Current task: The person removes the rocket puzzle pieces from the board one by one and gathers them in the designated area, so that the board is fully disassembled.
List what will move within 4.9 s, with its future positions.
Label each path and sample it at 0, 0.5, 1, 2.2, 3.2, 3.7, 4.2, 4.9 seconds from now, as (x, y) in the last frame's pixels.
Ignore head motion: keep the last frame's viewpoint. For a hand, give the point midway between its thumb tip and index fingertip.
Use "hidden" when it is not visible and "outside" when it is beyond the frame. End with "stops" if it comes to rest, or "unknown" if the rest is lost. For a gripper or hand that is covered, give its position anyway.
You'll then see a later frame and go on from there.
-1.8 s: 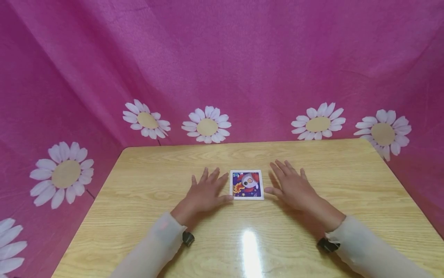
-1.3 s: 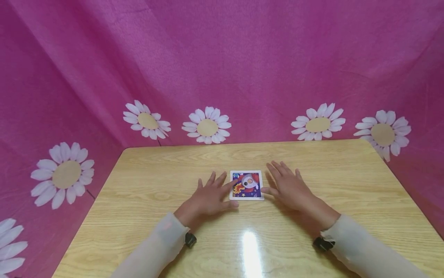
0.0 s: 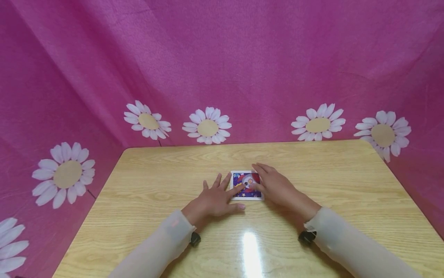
right hand: (254, 172) (248, 170) (246, 171) stops

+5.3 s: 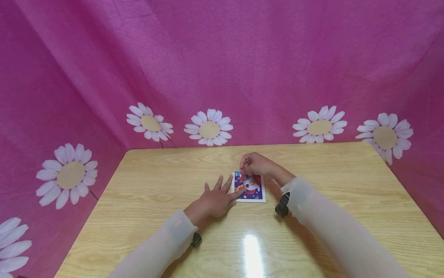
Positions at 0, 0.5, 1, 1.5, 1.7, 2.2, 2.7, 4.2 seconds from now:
blue and red corner puzzle piece: (239, 175) (245, 174) (254, 173) (264, 173) (269, 174) (274, 174) stops
right hand: (245, 170) (250, 169) (258, 167) (268, 168) (273, 169) (278, 168) stops

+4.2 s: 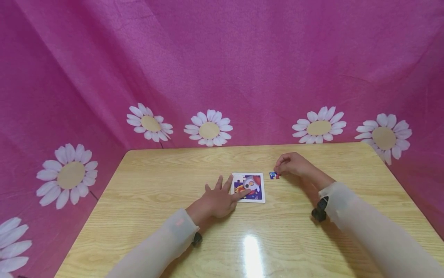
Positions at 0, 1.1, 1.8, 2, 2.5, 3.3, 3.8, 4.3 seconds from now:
right hand: (277, 168) (254, 171) stops

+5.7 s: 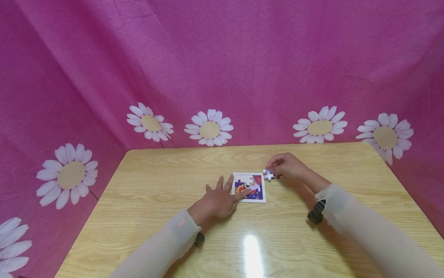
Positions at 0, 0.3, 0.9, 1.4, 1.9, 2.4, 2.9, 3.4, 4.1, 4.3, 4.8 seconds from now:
purple and white edge puzzle piece: (268, 175) (274, 174) (284, 175) (290, 175) stops
right hand: (271, 168) (276, 168) (286, 169) (292, 169) (294, 169) (293, 169) (293, 169) (293, 169) (293, 168) (292, 167) (284, 167)

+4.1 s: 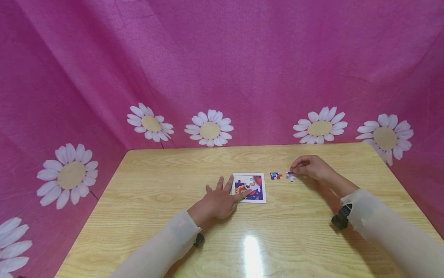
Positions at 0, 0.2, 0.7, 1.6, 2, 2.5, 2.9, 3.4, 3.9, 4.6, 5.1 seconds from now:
right hand: (293, 168) (292, 168) (285, 167) (265, 172) (260, 174) stops

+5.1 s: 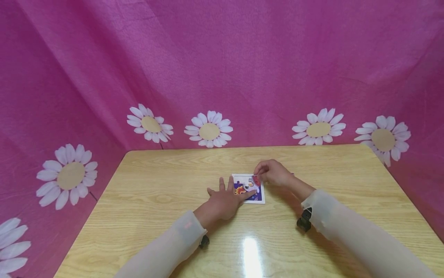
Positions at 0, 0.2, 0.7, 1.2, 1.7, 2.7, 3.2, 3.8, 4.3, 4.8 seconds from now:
red and white corner puzzle piece: (255, 180) (254, 179) (256, 178) (260, 177) (268, 177) (287, 177) (297, 177) (305, 177) stops
right hand: (259, 175) (260, 175) (260, 174) (264, 173) (271, 173) (288, 171) (297, 171) (305, 172) stops

